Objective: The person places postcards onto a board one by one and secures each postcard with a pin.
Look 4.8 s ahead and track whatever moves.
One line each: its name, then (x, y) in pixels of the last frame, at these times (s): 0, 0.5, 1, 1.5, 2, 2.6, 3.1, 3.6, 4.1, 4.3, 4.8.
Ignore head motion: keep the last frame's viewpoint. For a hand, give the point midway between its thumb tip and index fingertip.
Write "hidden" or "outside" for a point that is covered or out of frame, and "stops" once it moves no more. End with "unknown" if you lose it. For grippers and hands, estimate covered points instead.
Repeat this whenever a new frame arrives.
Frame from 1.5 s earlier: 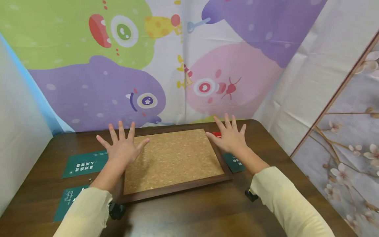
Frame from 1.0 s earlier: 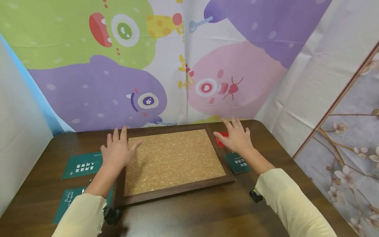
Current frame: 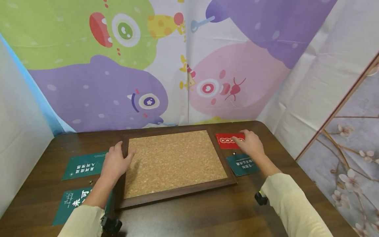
left hand: (129, 143) (130, 148) (130, 150) (125, 156) (124, 160) stops
right hand: (233, 135) (238, 138) (240, 140) (240, 141) (240, 142) (239, 143) (237, 146) stops

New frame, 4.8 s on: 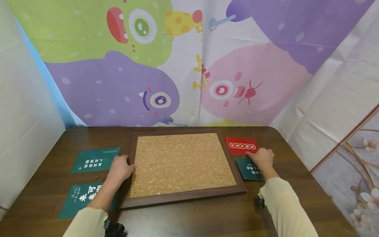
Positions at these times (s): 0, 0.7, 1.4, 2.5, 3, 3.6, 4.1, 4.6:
red postcard: (242, 146) (244, 142) (245, 146) (248, 141) (244, 139) (238, 140) (233, 139) (227, 139)
right hand: (248, 153) (255, 143) (256, 143) (258, 138) (255, 137) (249, 138) (244, 137) (238, 137)

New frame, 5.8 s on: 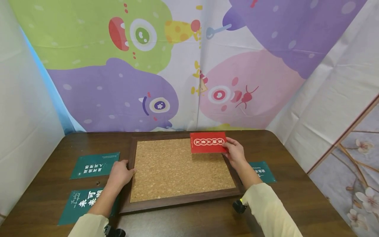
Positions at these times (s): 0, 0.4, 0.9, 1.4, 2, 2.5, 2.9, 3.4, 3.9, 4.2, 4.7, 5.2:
red postcard: (209, 142) (204, 143) (198, 143) (193, 144) (187, 143) (183, 144) (179, 144) (174, 146) (170, 147) (168, 148) (164, 149) (161, 151)
right hand: (220, 140) (215, 139) (211, 140) (206, 140) (200, 140) (195, 141) (193, 141) (188, 142) (185, 144) (182, 144) (179, 145) (175, 146)

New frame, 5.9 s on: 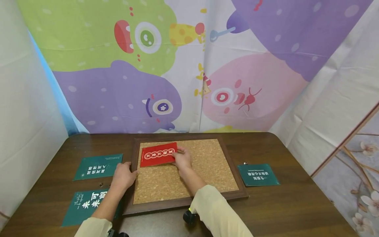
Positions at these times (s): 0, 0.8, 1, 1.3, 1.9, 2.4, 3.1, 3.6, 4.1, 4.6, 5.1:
right hand: (173, 149) (173, 151) (173, 151) (173, 152) (173, 152) (176, 150) (182, 149) (187, 148) (191, 147) (197, 147) (204, 147)

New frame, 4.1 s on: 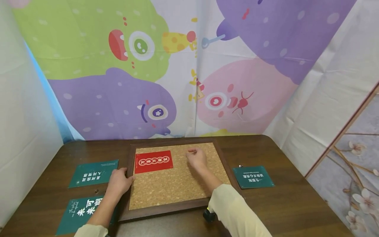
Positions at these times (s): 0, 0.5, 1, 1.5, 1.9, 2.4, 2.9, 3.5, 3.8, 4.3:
right hand: (186, 151) (192, 151) (199, 150) (207, 149) (213, 149) (220, 149) (226, 150) (232, 151) (236, 152) (241, 157)

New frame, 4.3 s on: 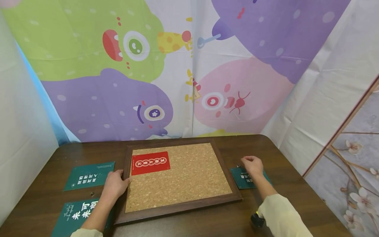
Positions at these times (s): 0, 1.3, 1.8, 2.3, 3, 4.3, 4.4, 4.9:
small metal pin: (239, 166) (239, 166) (239, 166) (238, 166) (241, 163) (221, 156) (219, 156) (213, 156)
left hand: (127, 173) (127, 173) (127, 173) (127, 173) (127, 173) (132, 163) (133, 163) (139, 160)
right hand: (239, 157) (236, 163) (235, 164) (236, 164) (237, 161) (218, 155) (216, 155) (210, 155)

